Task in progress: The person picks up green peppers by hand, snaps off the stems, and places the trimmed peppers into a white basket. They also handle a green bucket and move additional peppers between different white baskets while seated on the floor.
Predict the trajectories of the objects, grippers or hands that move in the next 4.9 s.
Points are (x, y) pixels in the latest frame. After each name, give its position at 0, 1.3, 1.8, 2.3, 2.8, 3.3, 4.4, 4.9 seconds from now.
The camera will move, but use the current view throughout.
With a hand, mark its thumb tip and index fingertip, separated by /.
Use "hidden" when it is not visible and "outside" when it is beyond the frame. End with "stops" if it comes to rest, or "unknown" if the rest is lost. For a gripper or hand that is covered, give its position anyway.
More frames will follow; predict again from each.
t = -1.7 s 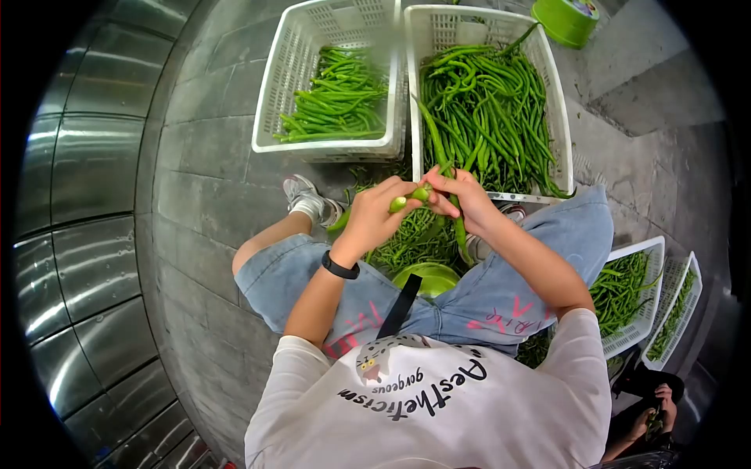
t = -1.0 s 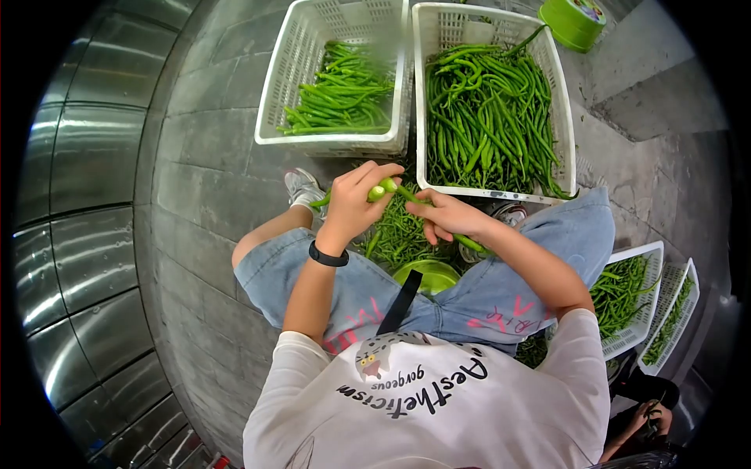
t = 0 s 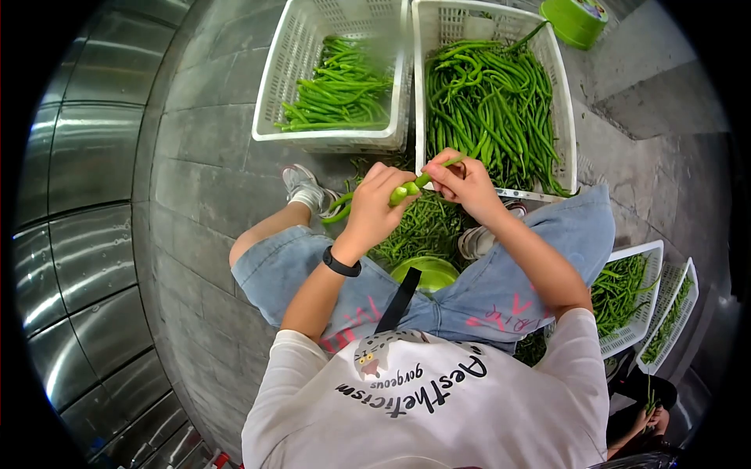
bunch of green peppers: (378, 197) (363, 183) (313, 188) (346, 195) (373, 190) (369, 206) (392, 187) (388, 202)
long green pepper: (425, 179) hidden (421, 242) (390, 207) (404, 173) (392, 205) (410, 171) (394, 199)
left hand: (414, 195)/(413, 179) (353, 151)/(351, 144) (303, 157)/(304, 150) (379, 192)/(384, 180) (393, 181)/(400, 172) (392, 182)/(401, 182) (404, 183)/(397, 186) (398, 177)/(401, 178)
right hand: (430, 168)/(428, 173) (398, 201)/(399, 200) (425, 249)/(426, 243) (400, 184)/(403, 196) (421, 159)/(411, 158) (412, 168)/(405, 156) (413, 171)/(421, 177) (417, 170)/(411, 175)

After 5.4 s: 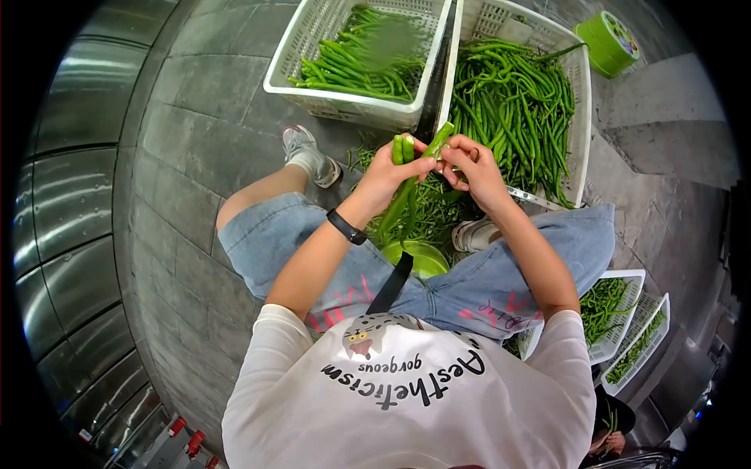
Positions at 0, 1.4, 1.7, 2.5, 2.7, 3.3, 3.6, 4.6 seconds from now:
bunch of green peppers: (410, 182) (402, 182) (405, 187) (410, 184) (413, 185) (413, 181) (394, 164) (392, 150)
long green pepper: (414, 176) (411, 177) (412, 180) (419, 177) (423, 178) (424, 177) (404, 164) hidden
left hand: (428, 155)/(428, 155) (423, 153)/(413, 143) (426, 153)/(414, 144) (427, 152)/(418, 142) (429, 152)/(424, 148) (418, 146)/(425, 141) (375, 117)/(391, 113) (356, 112)/(366, 102)
right hand: (445, 150)/(444, 156) (420, 185)/(422, 185) (422, 185)/(423, 186) (428, 184)/(433, 187) (430, 184)/(435, 189) (437, 175)/(436, 180) (440, 181)/(440, 186) (476, 145)/(474, 159)

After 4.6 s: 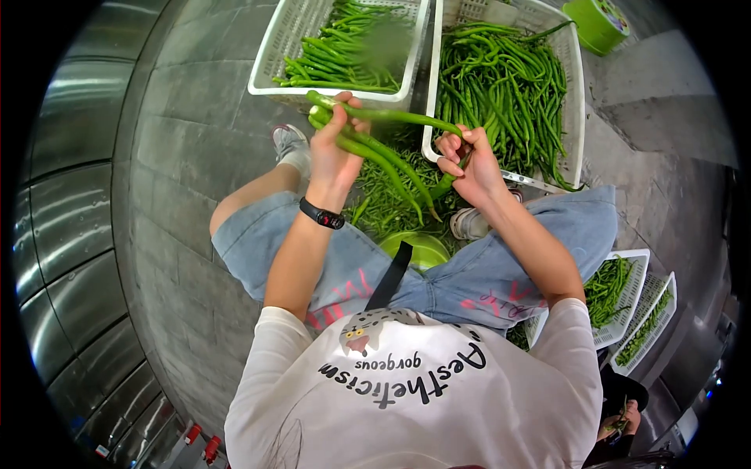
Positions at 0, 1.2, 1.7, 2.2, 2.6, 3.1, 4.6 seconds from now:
bunch of green peppers: (375, 141) (343, 139) (354, 137) (373, 139) (391, 191) (339, 134) (413, 154)
left hand: (335, 106)/(345, 94) (285, 103)/(298, 95) (288, 104)/(300, 96) (317, 108)/(329, 104) (423, 213)/(427, 195) (302, 107)/(310, 99) (426, 160)/(429, 152)
right hand: (463, 129)/(462, 144) (414, 175)/(409, 179) (427, 161)/(419, 169) (446, 129)/(440, 140) (416, 154)/(415, 153) (415, 150)/(407, 153) (437, 126)/(445, 162)

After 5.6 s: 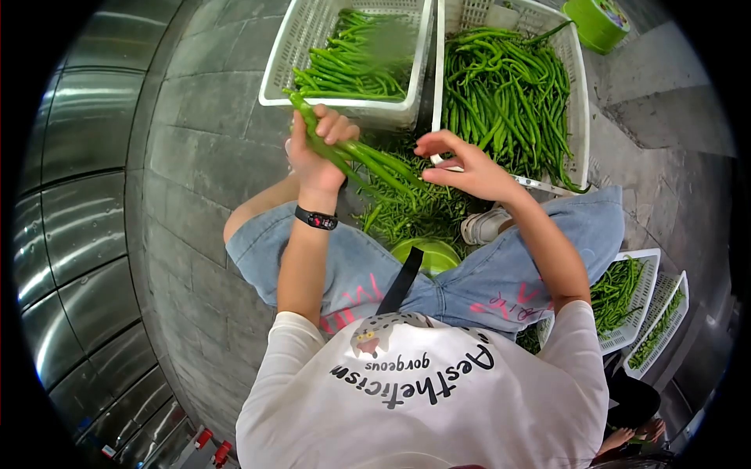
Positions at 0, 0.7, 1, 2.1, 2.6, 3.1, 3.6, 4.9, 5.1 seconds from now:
bunch of green peppers: (350, 149) (350, 42) (316, 68) hidden hidden hidden hidden hidden hidden
bunch of green peppers: hidden hidden hidden (504, 126) (501, 115) (474, 146) (519, 127) (444, 175) (475, 132)
left hand: (291, 113)/(316, 111) (291, 114)/(306, 105) (296, 114)/(307, 102) (403, 148)/(411, 146) (421, 146)/(421, 128) (406, 154)/(419, 138) (442, 154)/(443, 150) (338, 108)/(355, 114) (381, 123)/(393, 135)
right hand: (428, 177)/(420, 145) (350, 67)/(361, 52) (328, 85)/(335, 68) (490, 126)/(506, 125) (490, 94)/(484, 92) (480, 107)/(465, 107) (505, 108)/(493, 97) (441, 139)/(420, 160) (485, 109)/(458, 113)

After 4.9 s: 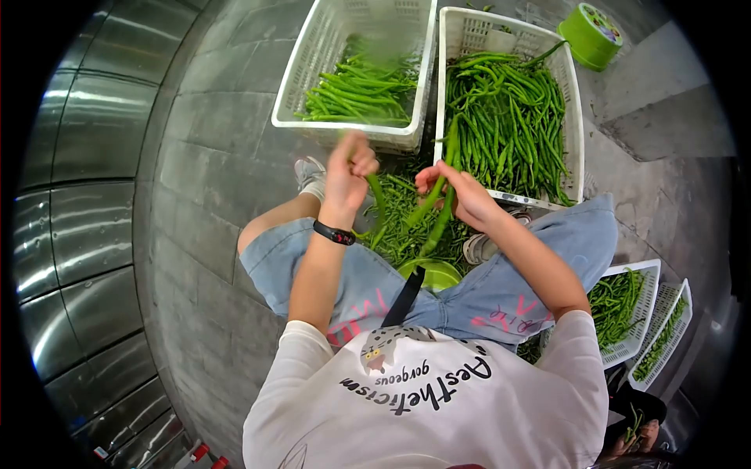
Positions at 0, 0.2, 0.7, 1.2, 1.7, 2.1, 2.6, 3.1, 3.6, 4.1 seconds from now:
bunch of green peppers: (444, 193) (471, 154) (384, 181) (417, 184) (363, 183) (368, 189) (395, 175) (382, 179) (343, 180) (396, 187)
left hand: (349, 132)/(364, 138) (387, 147)/(398, 157) (375, 142)/(386, 133) (439, 184)/(440, 176) (364, 140)/(372, 138) (373, 144)/(378, 149) (391, 149)/(405, 141) (368, 144)/(370, 148) (337, 146)/(341, 145) (413, 198)/(432, 174)
right hand: (441, 161)/(422, 180) (480, 132)/(456, 137) (444, 190)/(429, 164) (452, 156)/(447, 167) (424, 217)/(445, 213) (443, 179)/(451, 182) (433, 197)/(422, 185) (428, 190)/(427, 184) (447, 246)/(442, 246) (437, 182)/(435, 180)

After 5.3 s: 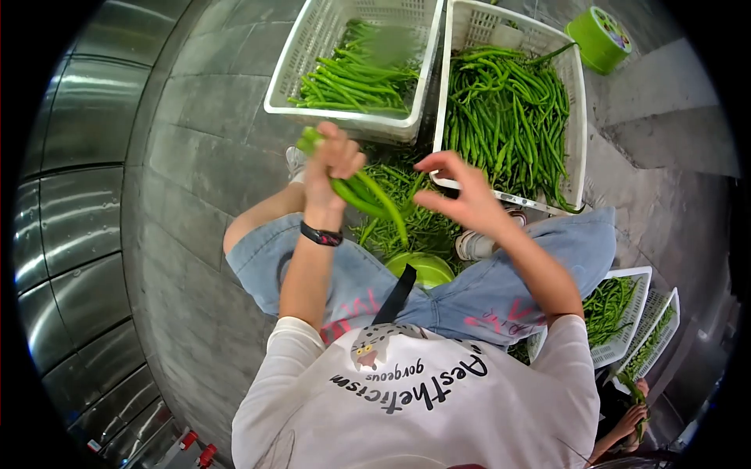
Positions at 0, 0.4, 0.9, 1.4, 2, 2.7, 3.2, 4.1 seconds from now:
white plastic basket: (358, 61) (358, 61) (358, 61) (358, 61) (358, 51) (326, 72) (329, 74) (325, 101)
bunch of green peppers: (356, 182) (371, 122) (326, 87) hidden hidden hidden hidden hidden
left hand: (315, 142)/(332, 137) (310, 135)/(298, 113) (235, 144)/(234, 136) (313, 117)/(313, 113) (399, 129)/(395, 119) (268, 149)/(269, 126) (347, 115)/(339, 111) (333, 160)/(327, 158)
right hand: (418, 198)/(427, 166) (361, 159)/(373, 143) (331, 109)/(328, 92) (500, 139)/(499, 137) (508, 147)/(507, 139) (487, 152)/(486, 146) (503, 160)/(505, 154) (448, 137)/(479, 123)

